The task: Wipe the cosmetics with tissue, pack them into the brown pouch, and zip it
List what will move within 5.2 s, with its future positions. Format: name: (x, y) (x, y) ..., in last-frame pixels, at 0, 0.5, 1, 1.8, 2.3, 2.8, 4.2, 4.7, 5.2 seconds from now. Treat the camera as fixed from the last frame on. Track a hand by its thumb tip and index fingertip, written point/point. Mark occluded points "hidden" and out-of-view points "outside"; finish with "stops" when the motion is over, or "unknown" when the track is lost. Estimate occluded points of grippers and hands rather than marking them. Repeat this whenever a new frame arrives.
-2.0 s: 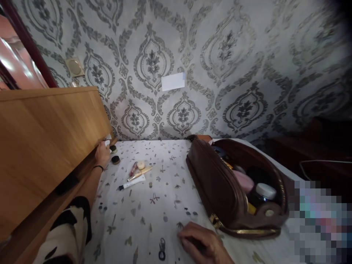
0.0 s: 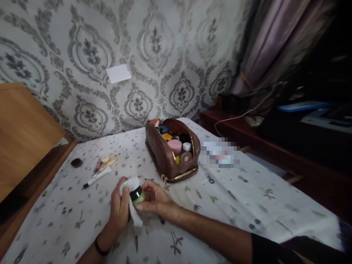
white tissue: (131, 195) (134, 199) (136, 198) (136, 199) (133, 201) (129, 206) (123, 199) (131, 185) (131, 200)
green jar with dark green lid: (137, 196) (140, 199) (141, 191) (143, 197) (138, 208) (139, 206) (133, 207) (141, 190) (143, 192)
left hand: (127, 184)/(132, 186) (135, 194)/(142, 189) (129, 185)/(139, 183) (133, 188)/(138, 182) (131, 190)/(135, 184) (128, 190)/(130, 187) (123, 186)/(127, 196) (130, 187)/(134, 185) (134, 193)/(138, 181)
right hand: (136, 212)/(144, 193) (135, 213)/(134, 195) (136, 206)/(138, 183) (140, 208)/(137, 189) (138, 224)/(131, 199) (133, 225)/(135, 195) (137, 199)/(135, 195) (144, 185)/(146, 187) (145, 183)/(140, 182)

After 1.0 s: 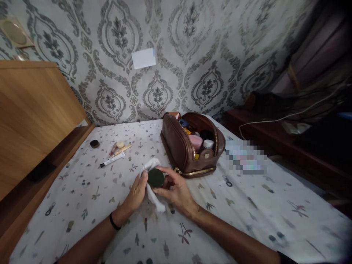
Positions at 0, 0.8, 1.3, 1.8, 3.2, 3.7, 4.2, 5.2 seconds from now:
white tissue: (151, 183) (150, 184) (146, 185) (142, 189) (140, 181) (148, 170) (147, 184) (149, 178)
green jar with dark green lid: (156, 178) (157, 184) (151, 193) (151, 191) (149, 191) (156, 177) (159, 179) (156, 183)
left hand: (146, 170)/(153, 171) (149, 173)/(152, 169) (146, 176)/(149, 170) (142, 175)/(144, 173) (141, 170)/(143, 180) (147, 172)/(150, 171) (150, 178)/(154, 168) (150, 175)/(148, 182)
right hand: (151, 190)/(154, 170) (154, 192)/(153, 176) (150, 206)/(146, 183) (146, 206)/(150, 180) (153, 184)/(150, 180) (161, 172)/(161, 176) (162, 171)/(155, 170) (153, 188)/(151, 178)

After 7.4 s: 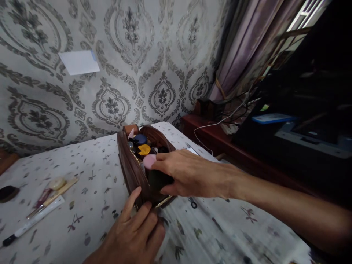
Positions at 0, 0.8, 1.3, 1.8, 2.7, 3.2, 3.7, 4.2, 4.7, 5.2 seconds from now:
white tissue: hidden (142, 204) (141, 206) (142, 205) (99, 232) outside (39, 190) (50, 198) (67, 213) outside
green jar with dark green lid: (158, 179) (152, 177) (156, 176) (155, 175) (151, 177) stops
small cream jar with yellow lid: (57, 183) (57, 183) (57, 183) (57, 183) (57, 183) (57, 183) (57, 183) (66, 192) (81, 205) (97, 241)
left hand: (154, 227)/(158, 227) (133, 202)/(142, 193) (130, 203)/(136, 204) (127, 200)/(135, 200) (92, 239)/(107, 224) outside (47, 192)/(41, 188) (59, 185)/(67, 173) (71, 211)/(78, 188) (93, 258)/(97, 230)
right hand: (163, 186)/(153, 172) (159, 179)/(152, 175) (171, 195)/(167, 197) (167, 191)/(166, 201) (154, 210)/(142, 204) outside outside outside (88, 250)/(89, 229) outside/(93, 239)

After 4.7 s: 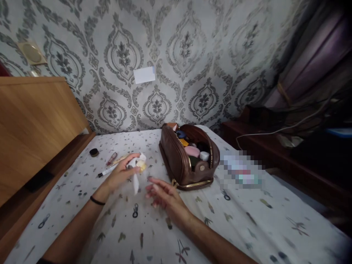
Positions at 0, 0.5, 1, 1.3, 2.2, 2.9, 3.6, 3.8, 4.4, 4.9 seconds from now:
white tissue: (136, 167) (147, 192) (145, 191) (147, 191) (146, 194) (150, 192) stops
small cream jar with yellow lid: (141, 166) (155, 186) (154, 185) (157, 186) (156, 186) (157, 186) (154, 186) stops
left hand: (140, 166)/(140, 156) (155, 192)/(155, 180) (151, 187)/(151, 177) (150, 184)/(151, 178) (148, 181)/(150, 174) (149, 193)/(158, 178) (151, 193)/(153, 178) stops
right hand: (153, 186)/(148, 181) (153, 190)/(153, 184) (158, 183)/(157, 184) (153, 192)/(156, 178) (151, 193)/(155, 184) (153, 189)/(155, 185) (156, 184)/(157, 187) (153, 189)/(155, 179) (154, 189)/(154, 178) (156, 185)/(156, 177)

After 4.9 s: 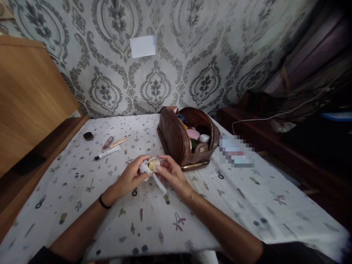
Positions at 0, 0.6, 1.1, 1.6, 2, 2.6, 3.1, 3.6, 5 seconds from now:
white tissue: (149, 172) (149, 173) (152, 176) (153, 177) (152, 175) (154, 175) (153, 174) (145, 174) (188, 152)
small cream jar with yellow lid: (154, 165) (154, 167) (156, 169) (156, 170) (155, 165) (155, 165) (155, 165) (154, 170) (194, 136)
left hand: (151, 172)/(151, 159) (150, 172)/(152, 160) (152, 174)/(156, 163) (150, 173)/(158, 166) (147, 168)/(152, 165) (155, 173)/(155, 159) (151, 168)/(153, 160) (151, 174)/(148, 176) (178, 150)/(192, 134)
right hand: (156, 166)/(156, 158) (155, 168)/(155, 164) (158, 163)/(157, 172) (158, 163)/(155, 170) (155, 169)/(156, 166) (157, 165)/(151, 163) (155, 170)/(156, 163) (153, 175)/(153, 165) (193, 140)/(190, 133)

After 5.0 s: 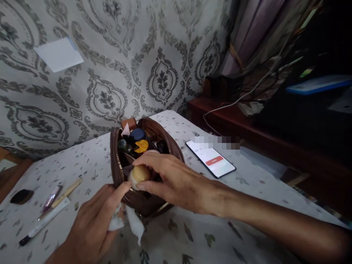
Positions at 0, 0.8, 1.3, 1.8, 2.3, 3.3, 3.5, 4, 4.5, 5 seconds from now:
white tissue: (128, 219) (127, 220) (129, 217) (126, 166) (119, 165) (116, 175) (117, 175) (115, 177) (113, 181) (113, 186)
small cream jar with yellow lid: (140, 176) (130, 174) (148, 135) (152, 144) (156, 146) (147, 134) (150, 136) (150, 138) hidden hidden
left hand: (118, 211)/(130, 181) (117, 209)/(131, 183) (109, 209)/(133, 181) (124, 199)/(134, 211) (125, 197)/(139, 207) (125, 204)/(141, 204) (127, 208)/(142, 202) (121, 207)/(142, 199) (109, 211)/(141, 195) (120, 218)/(143, 206)
right hand: (138, 185)/(133, 173) (133, 184)/(127, 179) (143, 139)/(144, 133) (148, 148)/(151, 141) (153, 151)/(152, 141) (148, 136)/(144, 131) (149, 137)/(149, 133) (151, 138)/(149, 134) (149, 135)/(150, 133) (143, 145)/(145, 147)

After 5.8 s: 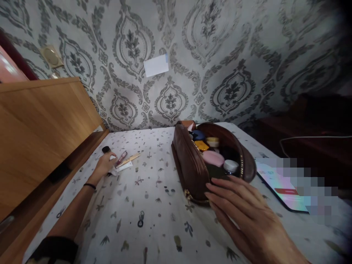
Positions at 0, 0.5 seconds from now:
right hand: (215, 206)/(200, 198) (176, 214)/(167, 219)

